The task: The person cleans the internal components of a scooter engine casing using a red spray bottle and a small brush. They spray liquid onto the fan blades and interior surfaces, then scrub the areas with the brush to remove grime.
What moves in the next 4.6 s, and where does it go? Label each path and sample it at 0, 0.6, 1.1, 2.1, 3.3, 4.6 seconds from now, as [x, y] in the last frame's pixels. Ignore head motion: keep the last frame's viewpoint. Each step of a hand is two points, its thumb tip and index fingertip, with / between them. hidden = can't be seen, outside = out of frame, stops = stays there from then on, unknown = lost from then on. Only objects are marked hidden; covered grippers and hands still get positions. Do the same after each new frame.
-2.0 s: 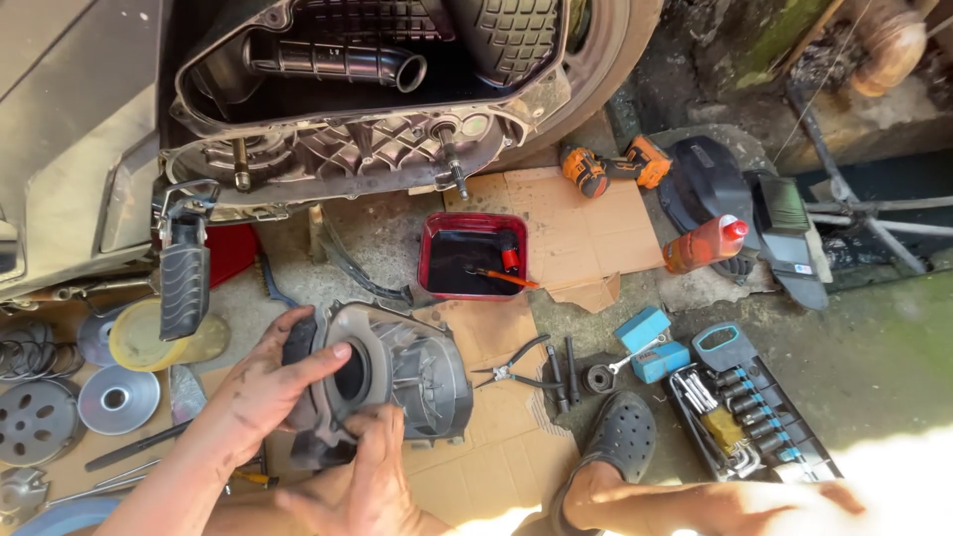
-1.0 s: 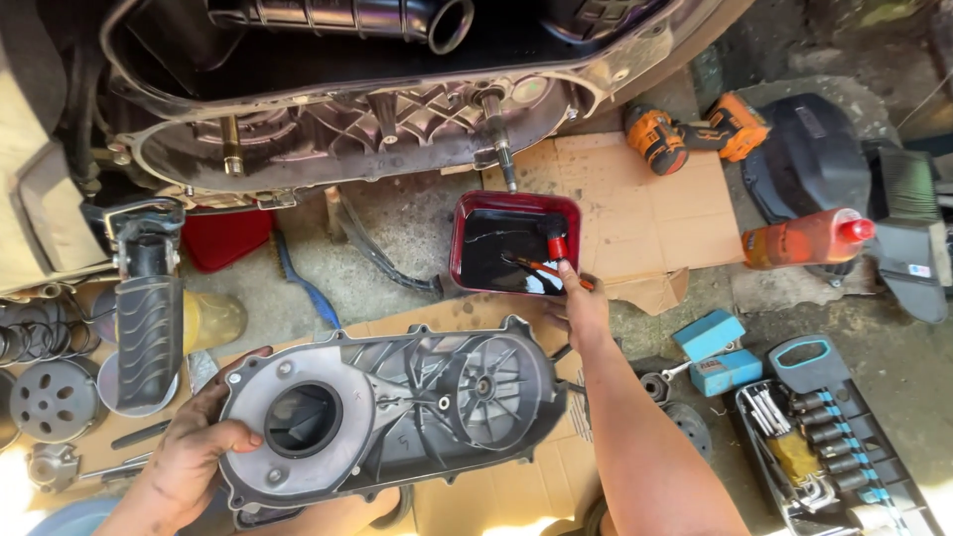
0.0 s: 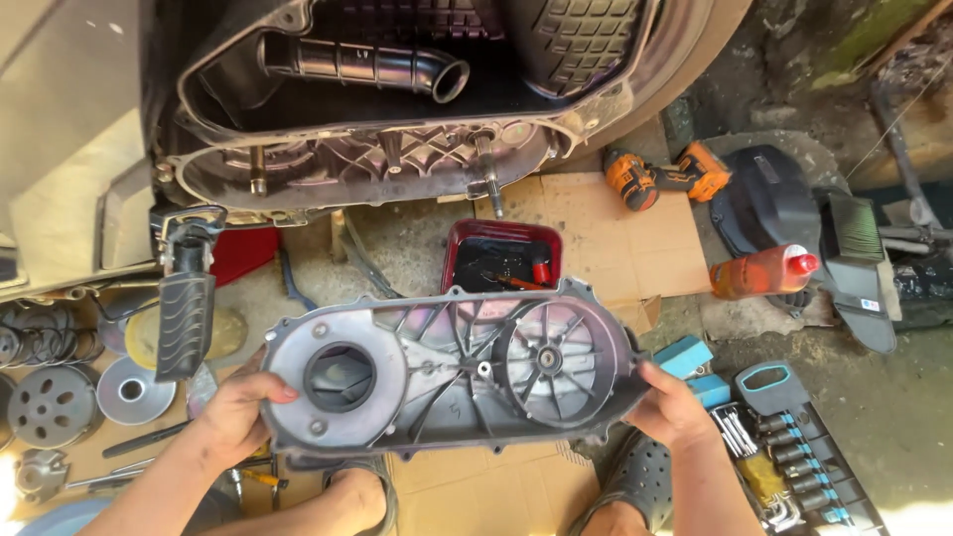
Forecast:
grey metal engine casing cover: [454, 372] [499, 275] [489, 263] [486, 272] stops
red spray bottle: [762, 272] [762, 272] [762, 272] [762, 272] [687, 302] [543, 266]
left hand: [292, 396]/[315, 346] [374, 238]/[361, 260] [366, 254]/[371, 268] [366, 259]/[365, 283] [365, 254]/[373, 283] [372, 253]/[378, 276]
right hand: [641, 362]/[602, 358] [661, 239]/[650, 252] [630, 220]/[624, 229] [701, 261]/[706, 276] [686, 288]/[677, 266] [515, 273]/[532, 239]

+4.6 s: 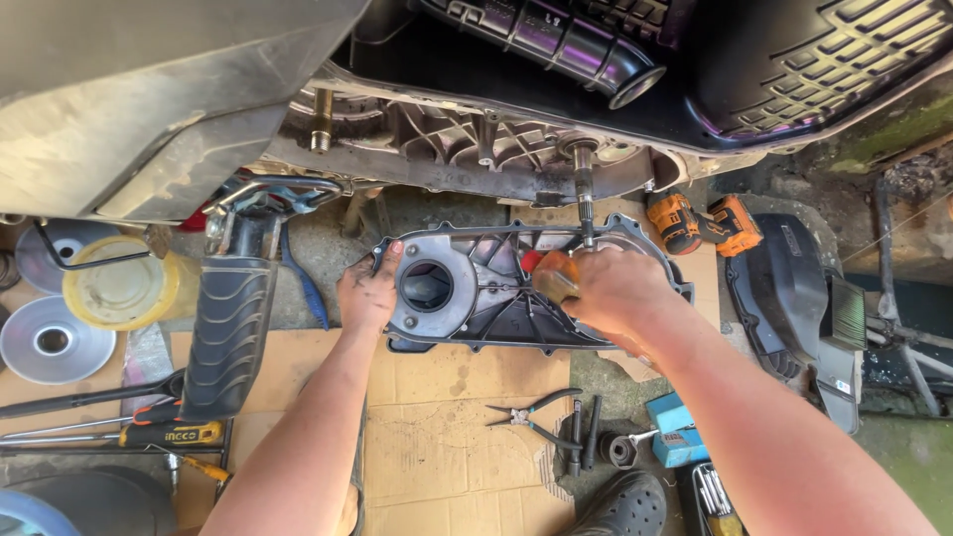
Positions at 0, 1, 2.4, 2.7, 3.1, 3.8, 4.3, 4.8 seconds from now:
red spray bottle: [596, 302] [581, 341] [610, 338] [623, 328] [626, 339] [619, 318] [705, 355] [694, 372]
left hand: [400, 241]/[395, 266] [402, 238]/[391, 258] [399, 241]/[387, 261] [401, 241]/[391, 261] [404, 239]/[393, 260] [372, 240]/[396, 275] [403, 249]/[400, 265] [406, 246]/[392, 259]
right hand: [565, 303]/[584, 268] [557, 355]/[569, 330] [572, 330]/[561, 314] [579, 320]/[572, 302] [589, 335]/[587, 329] [577, 324]/[577, 291] [656, 356]/[659, 342] [651, 367]/[638, 349]

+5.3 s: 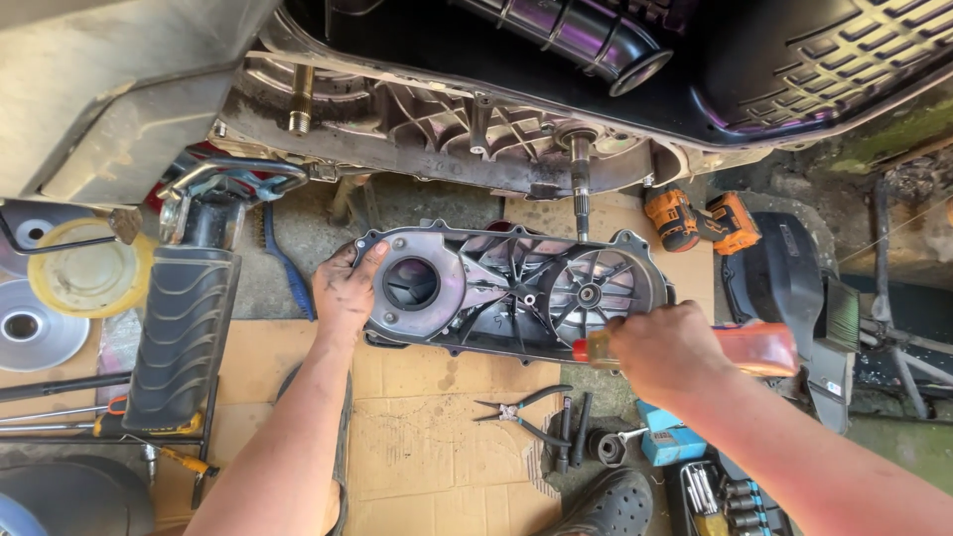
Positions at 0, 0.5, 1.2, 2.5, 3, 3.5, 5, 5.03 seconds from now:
grey metal engine casing cover: [517, 293] [512, 291] [512, 282] [512, 278] [511, 275] [515, 275] [445, 286] [446, 282]
red spray bottle: [688, 350] [633, 331] [681, 358] [664, 314] [664, 316] [590, 310] [852, 395] [849, 394]
left hand: [392, 238]/[383, 247] [386, 244]/[378, 243] [384, 231]/[375, 245] [381, 232]/[373, 252] [378, 235]/[370, 254] [380, 235]/[372, 253] [319, 307]/[338, 249] [327, 285]/[340, 245]
right hand: [646, 357]/[635, 347] [591, 338]/[583, 335] [636, 357]/[636, 329] [626, 310]/[638, 272] [603, 313]/[623, 289] [552, 310]/[562, 277] [844, 400]/[862, 375] [833, 399]/[854, 377]

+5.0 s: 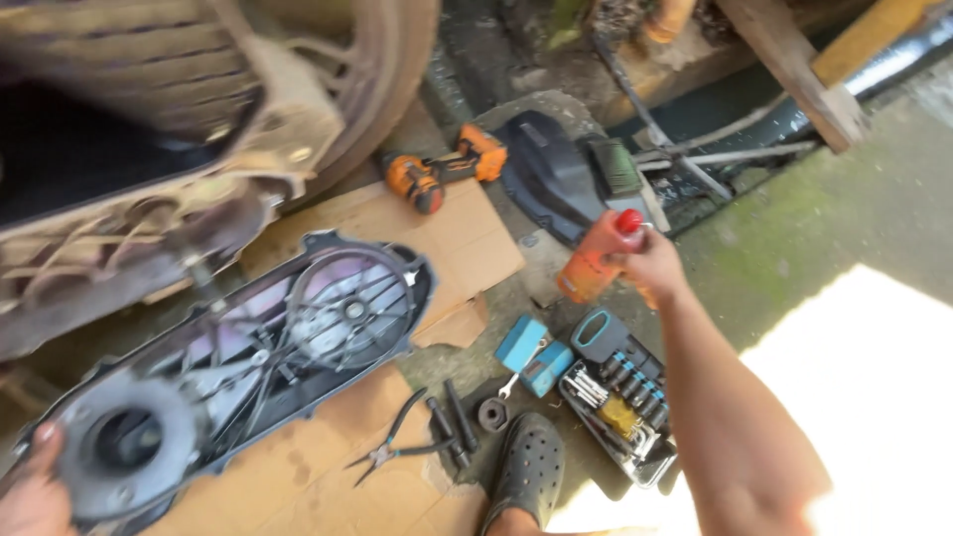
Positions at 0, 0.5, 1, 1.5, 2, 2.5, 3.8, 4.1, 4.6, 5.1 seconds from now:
grey metal engine casing cover: [238, 372] [246, 344] [252, 348] [257, 351] [265, 358] [267, 357] [165, 468] [228, 415] [244, 356] [249, 353]
red spray bottle: [600, 258] [588, 238] [557, 230] [550, 237] stops
small orange-handled brush: hidden hidden hidden hidden hidden hidden [368, 317] [396, 270] [320, 363] [284, 389]
left hand: [73, 476]/[59, 426] [173, 400]/[187, 411] unknown
right hand: [603, 264]/[615, 232] [588, 249]/[604, 225] [552, 242]/[586, 214] [513, 363]/[516, 355] [380, 498]/[377, 491] [477, 306]/[436, 298] [382, 321]/[385, 318] [430, 283]/[427, 272] [360, 363]/[356, 347] [264, 406]/[261, 400]

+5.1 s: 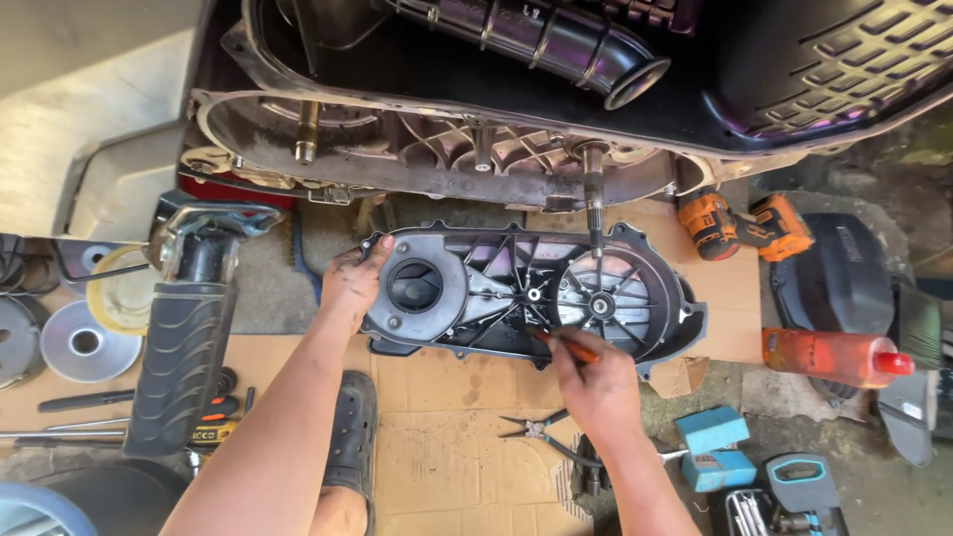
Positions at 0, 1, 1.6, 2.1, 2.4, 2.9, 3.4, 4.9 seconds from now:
grey metal engine casing cover: [529, 295] [535, 307] [535, 311] [536, 309] [533, 310] [538, 314] [548, 320] [554, 321]
small orange-handled brush: [566, 345] [530, 340] [548, 342] [545, 338] [520, 352] [535, 340] [523, 330] [517, 391]
left hand: [390, 237]/[380, 270] [403, 243]/[382, 267] [403, 242]/[383, 266] [398, 242]/[379, 267] [392, 244]/[377, 268] [399, 243]/[381, 272] [415, 247]/[389, 275] [422, 244]/[410, 268]
right hand: [547, 349]/[539, 341] [528, 347]/[519, 339] [548, 352]/[539, 342] [539, 354]/[528, 344] [523, 349]/[512, 340] [531, 339]/[521, 333] [518, 337]/[515, 335] [501, 391]/[494, 368]

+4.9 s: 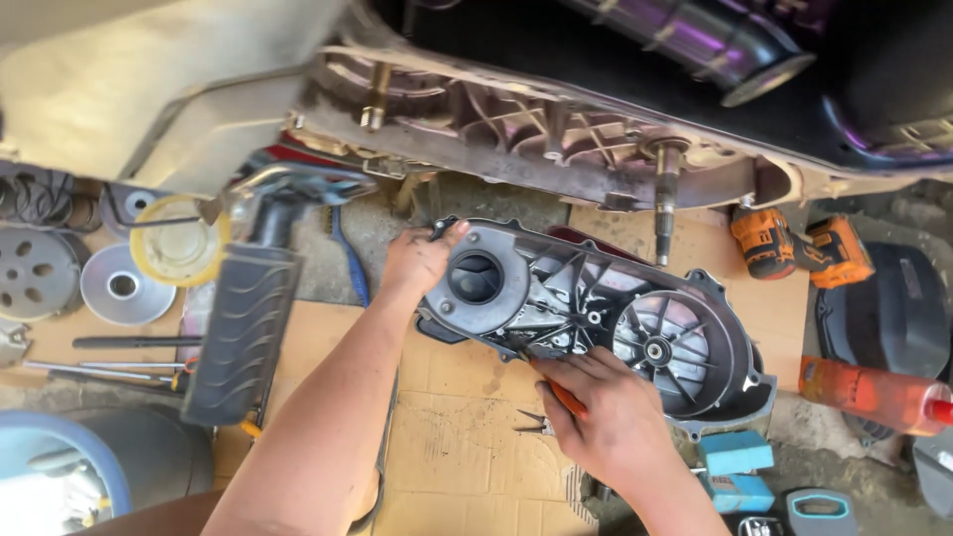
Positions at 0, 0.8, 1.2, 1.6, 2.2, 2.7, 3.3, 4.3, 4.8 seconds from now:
small orange-handled brush: [557, 389] [547, 369] [565, 365] [584, 356] [555, 315] [560, 347] [547, 346] [574, 356] [555, 354]
left hand: [467, 224]/[449, 248] [469, 219]/[437, 238] [468, 221]/[449, 247] [467, 222]/[452, 251] [460, 238]/[443, 253] [457, 239]/[447, 265] [455, 244]/[442, 273] [457, 241]/[436, 278] [458, 237]/[440, 263]
right hand: [541, 386]/[535, 362] [542, 373]/[530, 355] [552, 363]/[542, 349] [575, 352]/[561, 354] [546, 322]/[537, 324] [544, 349]/[537, 345] [544, 343]/[530, 345] [570, 359]/[559, 347] [549, 358]/[535, 354]

